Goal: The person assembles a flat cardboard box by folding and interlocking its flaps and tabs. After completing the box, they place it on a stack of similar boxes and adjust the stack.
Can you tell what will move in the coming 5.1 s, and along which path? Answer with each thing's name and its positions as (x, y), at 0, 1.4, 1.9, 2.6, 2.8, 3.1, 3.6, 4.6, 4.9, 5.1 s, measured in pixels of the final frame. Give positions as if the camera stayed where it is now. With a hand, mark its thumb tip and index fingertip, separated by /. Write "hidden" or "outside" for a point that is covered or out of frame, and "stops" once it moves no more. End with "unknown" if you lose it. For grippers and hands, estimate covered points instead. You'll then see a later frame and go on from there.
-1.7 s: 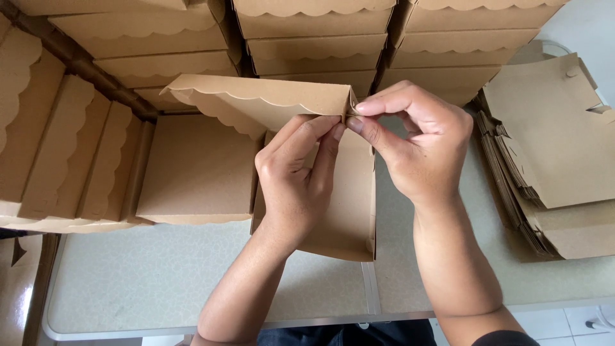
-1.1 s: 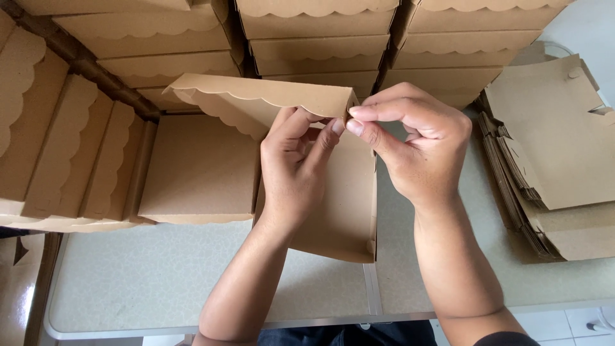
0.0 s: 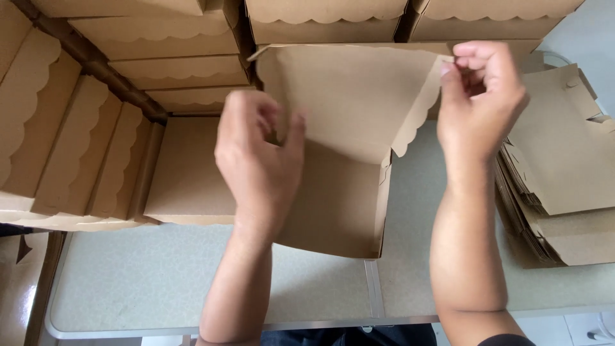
brown cardboard box with scalloped lid: (336, 154) (385, 169) (388, 166) (386, 168) (384, 165) (387, 164) (381, 163) (383, 162) stops
left hand: (292, 117)/(276, 119) (346, 128)/(350, 135) (351, 145)/(358, 142) (336, 128)/(343, 130) (333, 118)/(336, 122) (341, 123)/(345, 126) (341, 121)/(338, 127) stops
right hand: (451, 60)/(458, 52) (384, 117)/(390, 137) (394, 123)/(386, 140) (383, 123)/(375, 141) (375, 117)/(379, 135) (387, 121)/(388, 140) (361, 122)/(368, 131) (352, 118)/(359, 119) (359, 113)/(355, 113) (363, 108)/(355, 117)

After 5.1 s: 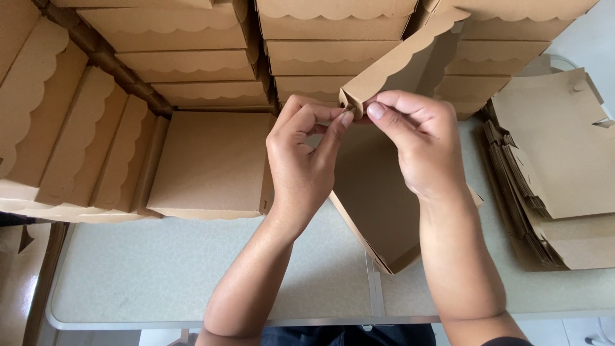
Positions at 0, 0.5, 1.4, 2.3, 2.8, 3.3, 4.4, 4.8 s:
brown cardboard box with scalloped lid: (386, 156) (389, 157) (393, 158) (390, 155) (363, 144) (368, 155) stops
left hand: (347, 113)/(348, 120) (355, 117)/(353, 117) (365, 124)/(350, 87) (359, 131)/(352, 88) (279, 98)/(283, 69) (288, 108)/(306, 82) (304, 200)/(304, 152) (331, 204)/(310, 151)
right hand: (371, 105)/(362, 114) (365, 108)/(354, 101) (370, 109)/(352, 97) (364, 116)/(368, 131) (461, 58)/(473, 48) (465, 97)/(451, 62) (425, 162)/(413, 159) (437, 165)/(422, 164)

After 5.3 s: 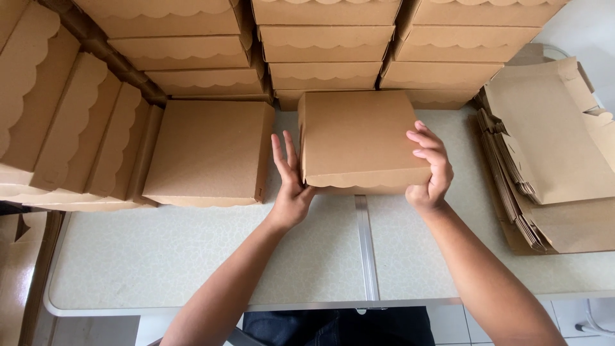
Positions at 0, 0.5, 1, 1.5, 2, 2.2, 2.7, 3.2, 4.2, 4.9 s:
brown cardboard box with scalloped lid: (359, 140) (355, 140) (358, 141) (357, 140) (350, 143) (348, 143) (355, 143) (354, 143) (347, 146) (342, 120)
left hand: (320, 185)/(270, 136) (325, 184)/(277, 133) (307, 169)/(288, 134) (306, 170)/(285, 135) (290, 168)/(272, 138) (286, 168)/(274, 140) (290, 168)/(280, 140) (307, 172)/(275, 141) (303, 167)/(287, 144) (284, 173)/(300, 159)
right hand: (426, 157)/(411, 157) (419, 153)/(408, 150) (425, 157)/(421, 150) (418, 159)/(413, 150) (401, 172)/(399, 161) (392, 183)/(398, 161) (426, 172)/(421, 158) (421, 184)/(421, 163) (401, 180)/(391, 175) (398, 151)/(390, 130)

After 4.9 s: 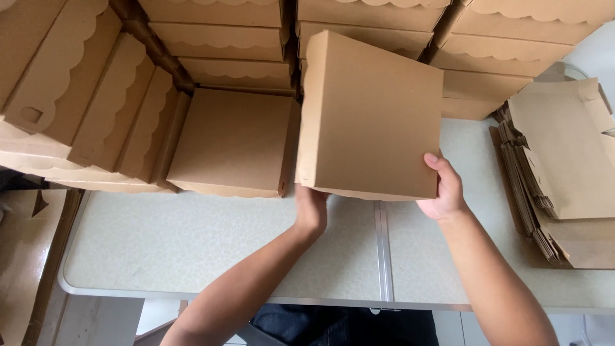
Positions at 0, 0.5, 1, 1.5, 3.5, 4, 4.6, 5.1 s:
brown cardboard box with scalloped lid: (370, 120) (255, 125) (233, 124) (216, 125) outside outside hidden hidden
closed brown cardboard box: (235, 142) (235, 142) (235, 142) (228, 187) outside outside outside hidden
pair of stacked brown cardboard boxes: (48, 62) (48, 62) (48, 62) (48, 62) (48, 62) (48, 62) (48, 62) (0, 52)
left hand: (307, 168)/(322, 155) (364, 239)/(361, 217) (218, 180)/(216, 212) (189, 167)/(143, 166) outside outside outside outside
right hand: (425, 154)/(418, 133) (303, 132)/(318, 134) (292, 112)/(287, 132) (284, 126)/(292, 130) outside outside outside outside

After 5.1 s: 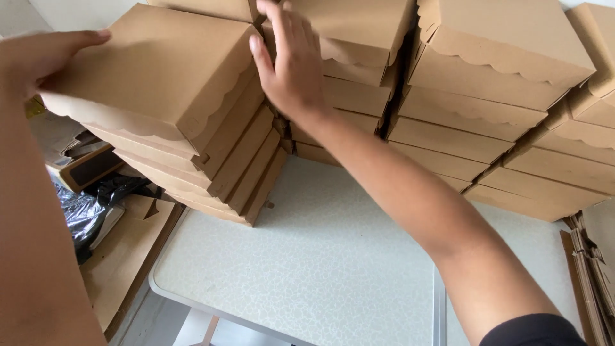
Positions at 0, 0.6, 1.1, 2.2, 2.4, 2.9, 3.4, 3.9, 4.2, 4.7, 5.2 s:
pair of stacked brown cardboard boxes: (159, 91) (163, 93) (236, 80) (343, 40) (348, 28) outside outside stops
pair of stacked brown cardboard boxes: (221, 168) (221, 168) (221, 168) (221, 168) (221, 168) (221, 168) (221, 168) (221, 168) (211, 152) (203, 152) (486, 155)
left hand: (112, 34)/(97, 54) (59, 92)/(106, 92) (59, 54)/(161, 24) unknown
right hand: (257, 35)/(260, 8) (201, 191)/(236, 93) (283, 175)/(361, 70) (364, 33)/outside (372, 16)/outside (372, 13)/outside (324, 124)/(354, 70) (217, 224)/(259, 158) (210, 209)/(259, 156) (232, 223)/(274, 167) (559, 290)/outside

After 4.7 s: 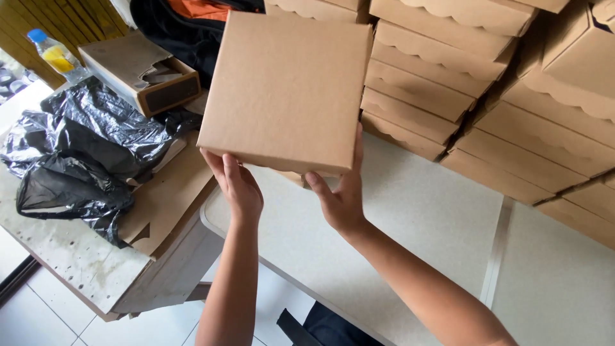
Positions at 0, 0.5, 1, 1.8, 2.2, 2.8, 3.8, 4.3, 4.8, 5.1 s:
pair of stacked brown cardboard boxes: (286, 96) outside outside outside outside outside outside outside stops
left hand: (228, 155)/(205, 134) (441, 221)/(430, 161) outside (600, 51)/(599, 3) (581, 54)/(576, 12) (585, 53)/(576, 18) (568, 55)/(573, 10) (567, 98)/(565, 40) (293, 117)/(277, 103) (273, 128)/(245, 114)
right hand: (305, 173)/(359, 125) outside outside outside outside outside outside (585, 103)/outside (415, 187)/(435, 156) (344, 190)/(362, 165)

